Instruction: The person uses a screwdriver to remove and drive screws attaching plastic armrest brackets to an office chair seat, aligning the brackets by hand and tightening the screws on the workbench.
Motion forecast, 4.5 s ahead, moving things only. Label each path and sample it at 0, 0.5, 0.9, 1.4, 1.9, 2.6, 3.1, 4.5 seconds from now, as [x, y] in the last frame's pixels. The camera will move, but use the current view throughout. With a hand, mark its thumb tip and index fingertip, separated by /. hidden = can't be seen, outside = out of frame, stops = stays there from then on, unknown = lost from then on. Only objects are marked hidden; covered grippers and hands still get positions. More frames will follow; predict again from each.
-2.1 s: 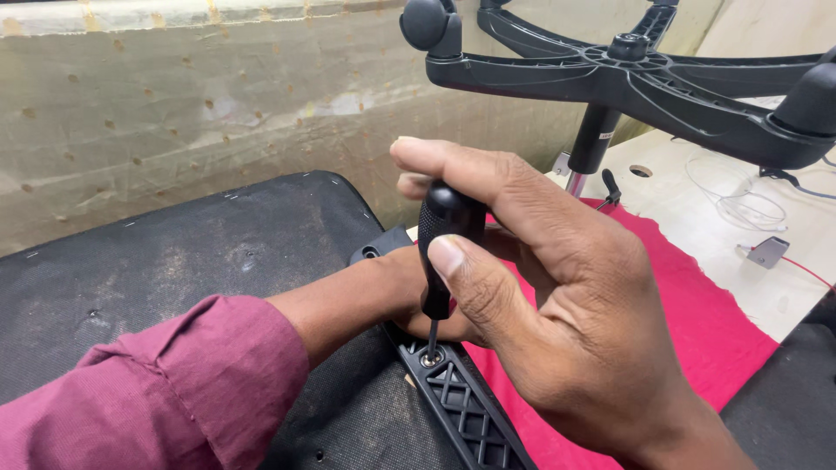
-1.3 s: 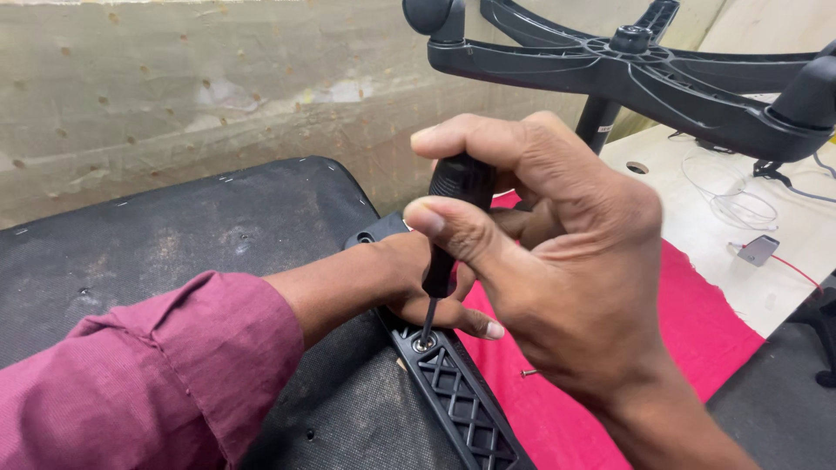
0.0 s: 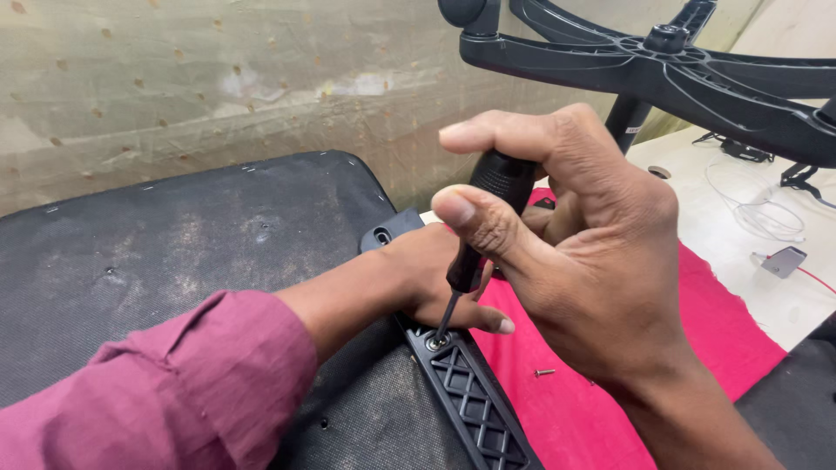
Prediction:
black-handled screwdriver: [483, 228] [436, 240] [438, 237] [451, 228] [431, 231] [448, 220] [439, 228] [472, 220]
left hand: [508, 328]/[471, 291] [426, 242]/[364, 226] [425, 251]/[370, 240] [428, 242]/[372, 231] [429, 239]/[373, 229] [424, 238]/[364, 217] [430, 247]/[360, 212] [395, 303]/[416, 303]
right hand: [453, 198]/[459, 132] [419, 251]/[420, 137] [416, 244]/[420, 145] [439, 220]/[434, 129] [392, 222]/[395, 141] [447, 206]/[442, 115] [410, 209]/[417, 129] [438, 210]/[458, 129]

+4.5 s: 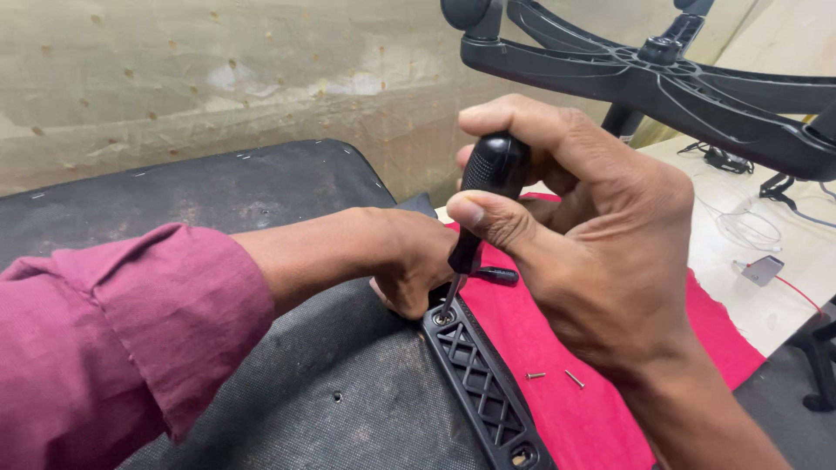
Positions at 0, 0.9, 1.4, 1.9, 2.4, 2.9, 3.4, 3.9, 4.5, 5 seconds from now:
black-handled screwdriver: [481, 209] [481, 207] [481, 214] [458, 219] [466, 210] [458, 214] [468, 205] [468, 200] [445, 196] [432, 202]
left hand: [397, 298]/[417, 299] [424, 317]/[432, 294] [420, 311]/[445, 295] [421, 317]/[441, 295] [412, 323]/[442, 296] [417, 358]/[454, 290] [425, 375]/[449, 286] [427, 395]/[453, 305] [434, 380]/[455, 314] [444, 305]/[448, 310]
right hand: [449, 199]/[468, 122] [484, 176]/[474, 115] [459, 172]/[471, 128] [445, 214]/[438, 137] [468, 200]/[447, 113] [429, 196]/[431, 124] [446, 201]/[456, 129] [473, 187]/[463, 89] [417, 174]/[431, 101] [425, 181]/[398, 108]

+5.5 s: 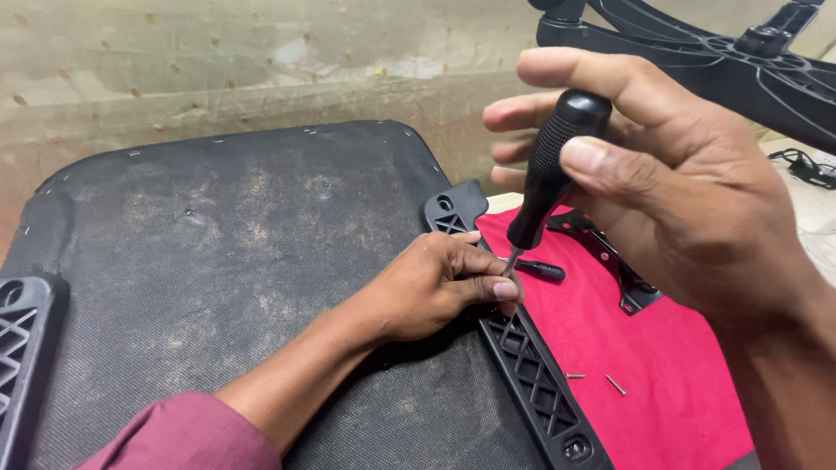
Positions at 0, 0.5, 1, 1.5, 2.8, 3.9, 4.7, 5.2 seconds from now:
black-handled screwdriver: [549, 183] [552, 183] [567, 187] [543, 191] [533, 206] [604, 284] [555, 345] hidden
black chair seat with armrests: [268, 285] [268, 285] [268, 285] [268, 285] [268, 285] [268, 285] [268, 285] [308, 370]
left hand: [516, 292]/[515, 300] [515, 290]/[511, 304] [516, 299]/[516, 298] [512, 290]/[513, 295] [507, 297]/[509, 287] [537, 292]/[414, 217] [534, 296]/[430, 225] [223, 320]/[104, 303]
right hand: [553, 151]/[535, 71] [533, 155]/[543, 96] [545, 177]/[551, 104] [542, 186]/[507, 106] [521, 204]/[498, 112] [608, 286]/[639, 284] [571, 325]/[556, 327] [533, 325]/[492, 349]

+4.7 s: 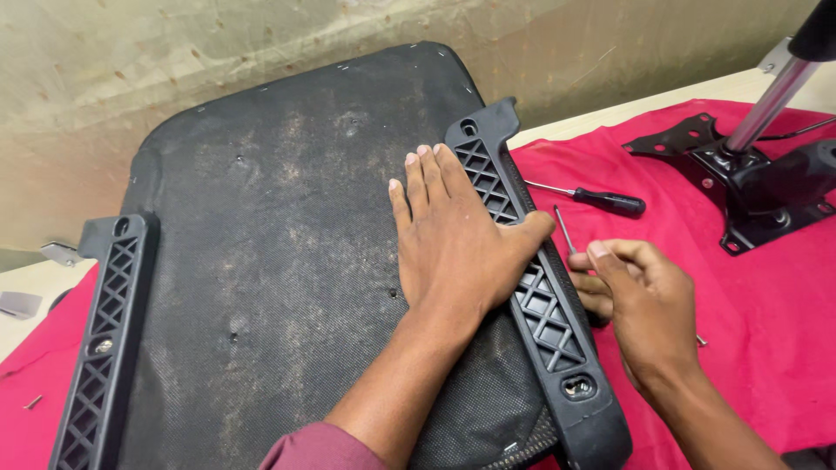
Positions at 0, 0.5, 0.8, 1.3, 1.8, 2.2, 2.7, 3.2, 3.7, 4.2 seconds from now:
black chair seat with armrests: [313, 255] [317, 255] [320, 257] [324, 263] [329, 271] [323, 266] [333, 267] [347, 256] [336, 246] [314, 263]
left hand: [542, 215]/[430, 147] [251, 242]/[167, 229] [159, 279]/[103, 325] [145, 278]/[95, 318] [161, 274]/[84, 310] [147, 279]/[80, 295] [153, 276]/[91, 288] [155, 287]/[99, 299] [125, 288]/[93, 277] [84, 292]/[105, 261]
right hand: [598, 248]/[587, 253] [534, 244]/[496, 271] [525, 245]/[496, 255] [514, 249]/[497, 224] [478, 250]/[516, 184] [454, 231]/[493, 147] [456, 221]/[503, 156] [457, 215]/[504, 155] [263, 285]/[281, 231] [143, 374]/[138, 321]

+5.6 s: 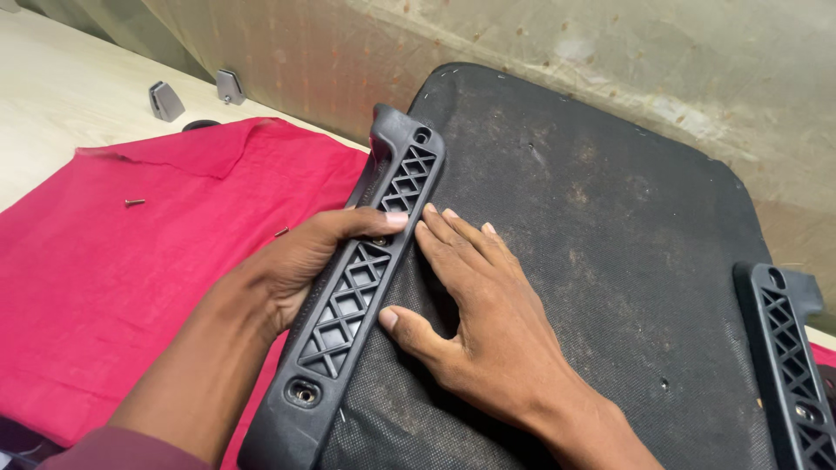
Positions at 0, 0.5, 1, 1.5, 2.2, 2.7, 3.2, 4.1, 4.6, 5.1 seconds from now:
left hand: [399, 218]/[428, 222] [413, 238]/[371, 167] [480, 306]/[420, 176] outside/[715, 387] outside outside outside outside outside outside
right hand: [390, 318]/[423, 223] [396, 333]/[429, 228] [498, 345]/[513, 277] [795, 451]/[790, 410] outside outside outside outside outside outside

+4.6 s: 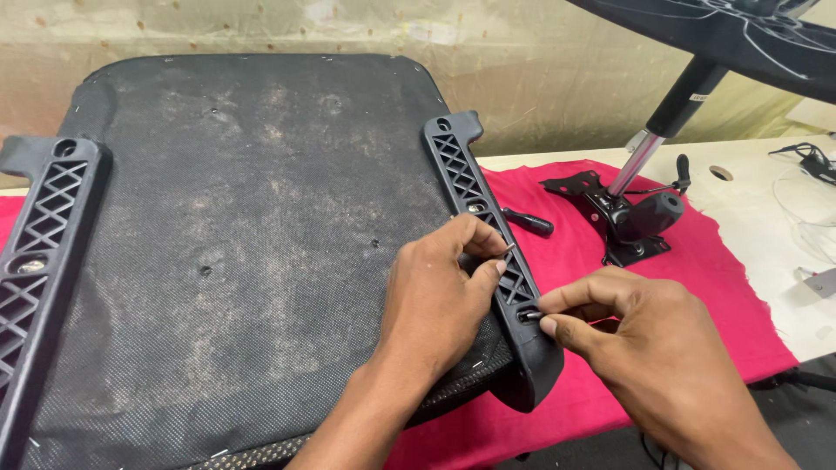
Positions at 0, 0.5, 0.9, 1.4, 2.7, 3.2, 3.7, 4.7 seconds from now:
left hand: [499, 264]/[494, 250] [498, 267]/[494, 252] [498, 268]/[494, 251] [498, 264]/[497, 245] [508, 269]/[502, 248] [509, 268]/[507, 249] [511, 272]/[512, 244] [517, 250]/[493, 253]
right hand: [551, 327]/[550, 314] [522, 324]/[536, 307] [536, 327]/[538, 312] [540, 333]/[541, 310] [530, 329]/[550, 330] [535, 330]/[552, 325] [531, 330]/[543, 322] [514, 330]/[539, 319]

